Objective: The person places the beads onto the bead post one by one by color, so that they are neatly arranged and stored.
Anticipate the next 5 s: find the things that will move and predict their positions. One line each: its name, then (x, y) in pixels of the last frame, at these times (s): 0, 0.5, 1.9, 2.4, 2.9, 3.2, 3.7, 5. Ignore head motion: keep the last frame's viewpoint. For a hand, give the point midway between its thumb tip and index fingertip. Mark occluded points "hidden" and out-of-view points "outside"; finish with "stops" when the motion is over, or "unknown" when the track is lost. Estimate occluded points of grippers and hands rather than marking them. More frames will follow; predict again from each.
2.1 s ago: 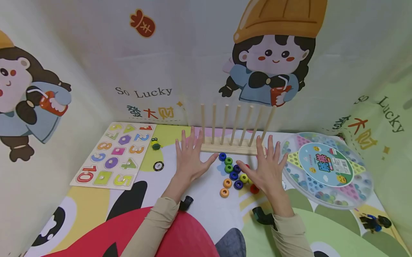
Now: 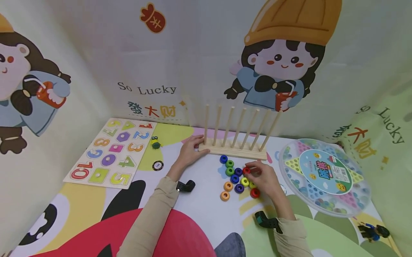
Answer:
red wooden bead: (247, 171) (236, 143) (211, 103) (205, 143) stops
right hand: (246, 171) (236, 145) (207, 101) (215, 103) (231, 114) (236, 120) (243, 132) (258, 183)

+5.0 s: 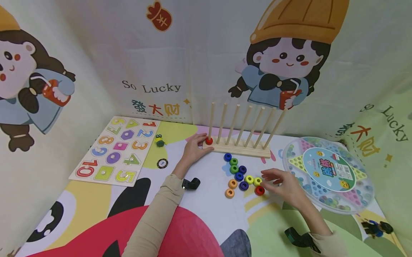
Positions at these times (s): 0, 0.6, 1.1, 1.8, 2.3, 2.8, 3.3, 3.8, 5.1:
red wooden bead: (259, 191) (259, 191) (251, 176) (231, 135) (222, 118) (216, 101) (209, 138) stops
right hand: (262, 181) (260, 193) (252, 179) (231, 136) (222, 117) (214, 100) (214, 101) (225, 118) (227, 160)

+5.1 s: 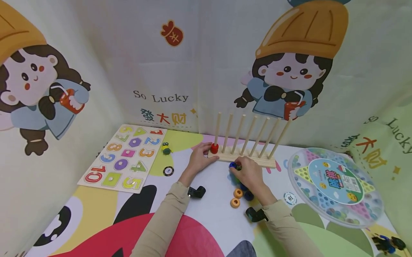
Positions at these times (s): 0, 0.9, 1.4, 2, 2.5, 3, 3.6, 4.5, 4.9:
blue wooden bead: (232, 166) (231, 155) (232, 142) (236, 116) (234, 112) (234, 112) (224, 151) stops
right hand: (232, 168) (231, 158) (232, 143) (237, 116) (234, 110) (233, 111) (240, 114) (246, 169) (249, 180)

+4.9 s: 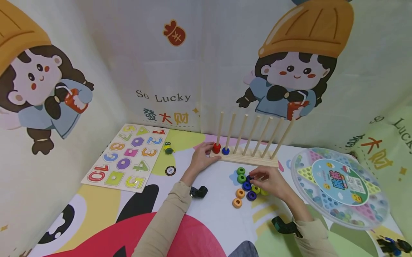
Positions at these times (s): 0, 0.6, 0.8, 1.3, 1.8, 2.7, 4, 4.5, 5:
blue wooden bead: (247, 186) (247, 186) (246, 186) (244, 180) (242, 164) (241, 134) (226, 147) stops
right hand: (251, 180) (247, 189) (246, 189) (244, 182) (242, 165) (241, 134) (237, 111) (246, 137) (251, 172)

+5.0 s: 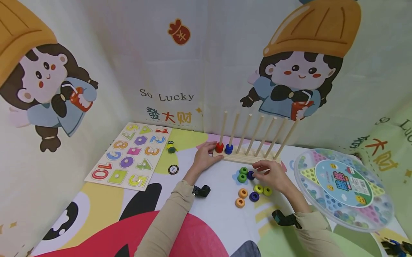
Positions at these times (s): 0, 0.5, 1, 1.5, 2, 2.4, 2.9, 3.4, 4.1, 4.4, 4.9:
purple wooden bead: (250, 175) (251, 175) (253, 164) (253, 143) (254, 123) (254, 114) (252, 112) (238, 152) stops
right hand: (254, 172) (252, 177) (255, 164) (254, 144) (256, 124) (255, 113) (253, 112) (258, 133) (255, 185) (254, 193) (254, 199)

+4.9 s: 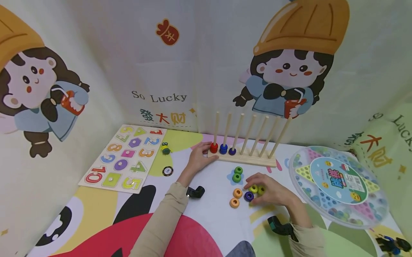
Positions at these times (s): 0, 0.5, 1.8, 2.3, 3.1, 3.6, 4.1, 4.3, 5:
purple wooden bead: (248, 196) (247, 194) (248, 113) (243, 113) (232, 148) stops
green wooden bead: (238, 171) (238, 171) (238, 171) (238, 171) (238, 171) (238, 171) (238, 171) (238, 170) (249, 143)
right hand: (248, 199) (247, 198) (249, 113) (245, 112) (245, 144) (240, 166) (239, 171) (239, 170) (250, 144)

